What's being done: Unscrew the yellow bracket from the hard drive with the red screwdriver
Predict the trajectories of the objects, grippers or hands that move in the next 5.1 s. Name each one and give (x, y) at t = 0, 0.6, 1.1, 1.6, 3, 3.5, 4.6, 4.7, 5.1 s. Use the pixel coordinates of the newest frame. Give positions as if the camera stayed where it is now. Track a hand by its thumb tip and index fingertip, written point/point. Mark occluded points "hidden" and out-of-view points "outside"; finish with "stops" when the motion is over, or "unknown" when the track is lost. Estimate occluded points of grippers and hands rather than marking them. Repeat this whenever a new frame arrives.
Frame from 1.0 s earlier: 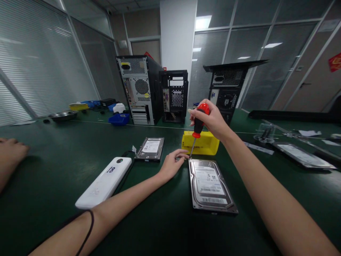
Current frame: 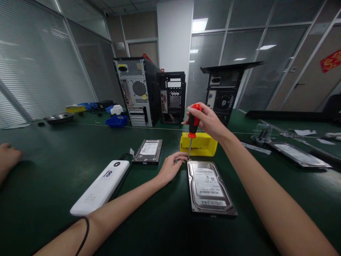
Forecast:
left hand: (182, 161)/(188, 155) (185, 164)/(191, 158) stops

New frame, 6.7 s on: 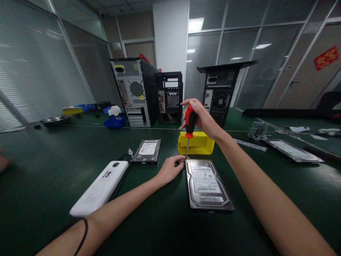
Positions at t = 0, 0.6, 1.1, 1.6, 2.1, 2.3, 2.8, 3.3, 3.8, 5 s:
right hand: (190, 104)/(184, 106) (190, 104)/(186, 104) (185, 110)/(184, 108) (184, 111)/(187, 111) (186, 109)/(189, 111) (188, 109)/(182, 107) (186, 110)/(180, 105) (187, 109)/(194, 108) (189, 108)/(193, 109) (181, 115)/(189, 108)

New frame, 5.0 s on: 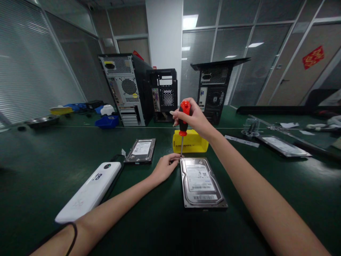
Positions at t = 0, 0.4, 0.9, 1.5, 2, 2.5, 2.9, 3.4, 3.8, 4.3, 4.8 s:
right hand: (173, 113)/(181, 106) (178, 105)/(177, 107) (181, 102)/(174, 105) (180, 104)/(176, 105) (179, 105)/(178, 105) (178, 105)/(176, 108) (181, 102)/(176, 104) (181, 104)/(179, 105) (179, 108)/(183, 107) (180, 104)/(181, 107) (176, 111)/(183, 109)

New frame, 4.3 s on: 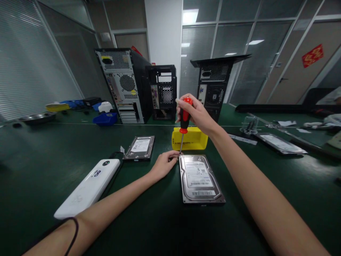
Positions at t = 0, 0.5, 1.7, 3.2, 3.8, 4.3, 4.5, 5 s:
right hand: (180, 101)/(180, 104) (175, 107)/(182, 105) (182, 101)/(182, 99) (180, 101)/(176, 102) (180, 103)/(176, 100) (181, 100)/(174, 102) (179, 103)/(181, 105) (181, 100)/(181, 108)

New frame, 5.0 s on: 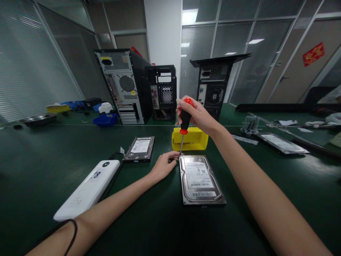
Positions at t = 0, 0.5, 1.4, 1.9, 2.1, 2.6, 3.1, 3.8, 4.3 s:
right hand: (180, 100)/(180, 108) (181, 101)/(183, 104) (181, 99)/(178, 103) (177, 107)/(182, 104) (183, 98)/(177, 103) (177, 109)/(183, 102) (177, 107)/(180, 104) (182, 97)/(173, 101) (179, 101)/(183, 102)

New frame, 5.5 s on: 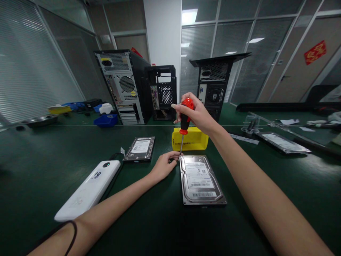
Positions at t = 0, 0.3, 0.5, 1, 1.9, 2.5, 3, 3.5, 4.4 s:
right hand: (176, 107)/(182, 102) (178, 103)/(174, 103) (174, 108)/(177, 105) (176, 106)/(178, 106) (177, 105)/(181, 106) (176, 106)/(181, 104) (178, 103)/(180, 105) (182, 98)/(175, 105) (182, 100)/(184, 99)

